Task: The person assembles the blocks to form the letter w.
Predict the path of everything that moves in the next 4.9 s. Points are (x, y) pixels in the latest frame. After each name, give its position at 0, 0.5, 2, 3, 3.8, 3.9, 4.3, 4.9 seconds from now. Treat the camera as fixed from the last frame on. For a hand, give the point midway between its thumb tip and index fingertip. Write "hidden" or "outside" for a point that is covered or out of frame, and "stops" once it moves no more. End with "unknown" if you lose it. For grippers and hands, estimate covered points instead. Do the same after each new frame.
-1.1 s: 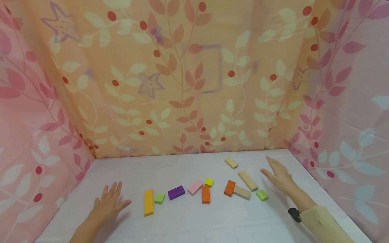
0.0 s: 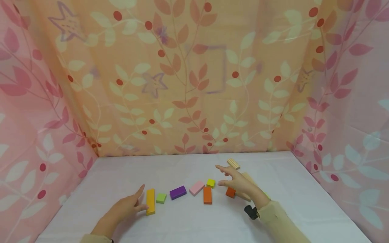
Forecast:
purple rectangular block: (178, 192) (178, 192) (178, 190) (175, 186) stops
left hand: (144, 198) (150, 198) (151, 200) (152, 200) (150, 199) (150, 199) (150, 199) (153, 196)
right hand: (216, 175) (197, 180) (181, 189) (175, 182) stops

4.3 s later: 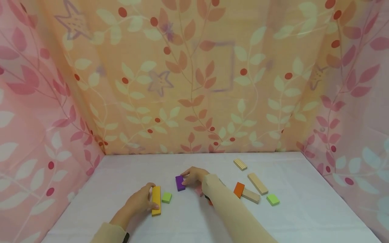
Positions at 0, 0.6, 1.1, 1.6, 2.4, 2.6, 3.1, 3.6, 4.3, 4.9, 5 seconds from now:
long yellow block: (156, 200) (160, 200) (180, 207) (183, 207) (185, 203) stops
left hand: (156, 199) (158, 195) (179, 202) (183, 208) (185, 203) (185, 204) (185, 204) (185, 204) (185, 210) (186, 214) (186, 214)
right hand: (180, 182) (180, 180) (180, 181) (180, 182) (180, 183) (181, 183) (180, 183) (181, 183) (171, 184) (166, 197) (166, 198)

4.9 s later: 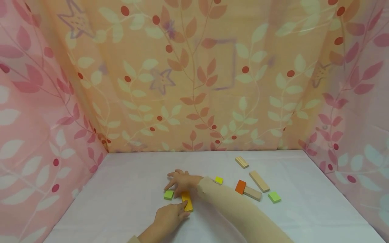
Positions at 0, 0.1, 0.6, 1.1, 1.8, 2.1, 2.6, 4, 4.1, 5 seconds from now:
light green square block: (169, 194) (169, 194) (175, 182) (197, 179) (201, 203) (200, 214) stops
left hand: (188, 211) (188, 211) (184, 206) (183, 192) stops
right hand: (168, 195) (168, 195) (176, 184) (197, 183) (202, 207) (201, 216) stops

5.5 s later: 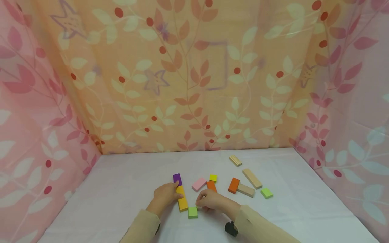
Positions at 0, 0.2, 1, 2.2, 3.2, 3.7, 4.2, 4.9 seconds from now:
pink rectangular block: (199, 184) (199, 184) (199, 184) (196, 187) (199, 189) (201, 196) (201, 198) (201, 199)
right hand: (194, 206) (199, 199) (201, 183) (197, 185) (199, 185) (198, 193) (201, 195) (201, 198)

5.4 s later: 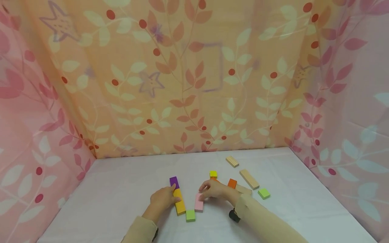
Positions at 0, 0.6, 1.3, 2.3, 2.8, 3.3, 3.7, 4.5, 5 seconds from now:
orange rectangular block: (215, 180) (215, 180) (215, 183) (210, 177) (204, 178) (203, 182) (202, 183) stops
right hand: (199, 197) (216, 184) (216, 188) (209, 178) (206, 175) (203, 179) (203, 182) (201, 184) (201, 185)

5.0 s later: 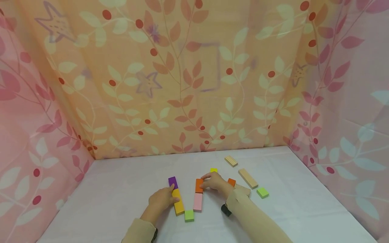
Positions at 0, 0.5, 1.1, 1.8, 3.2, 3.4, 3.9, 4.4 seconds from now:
small yellow square block: (214, 170) (214, 170) (214, 170) (214, 171) (208, 175) stops
left hand: (175, 195) (175, 195) (175, 195) (177, 195) (200, 195) stops
right hand: (200, 185) (200, 185) (200, 185) (211, 172) (209, 176) stops

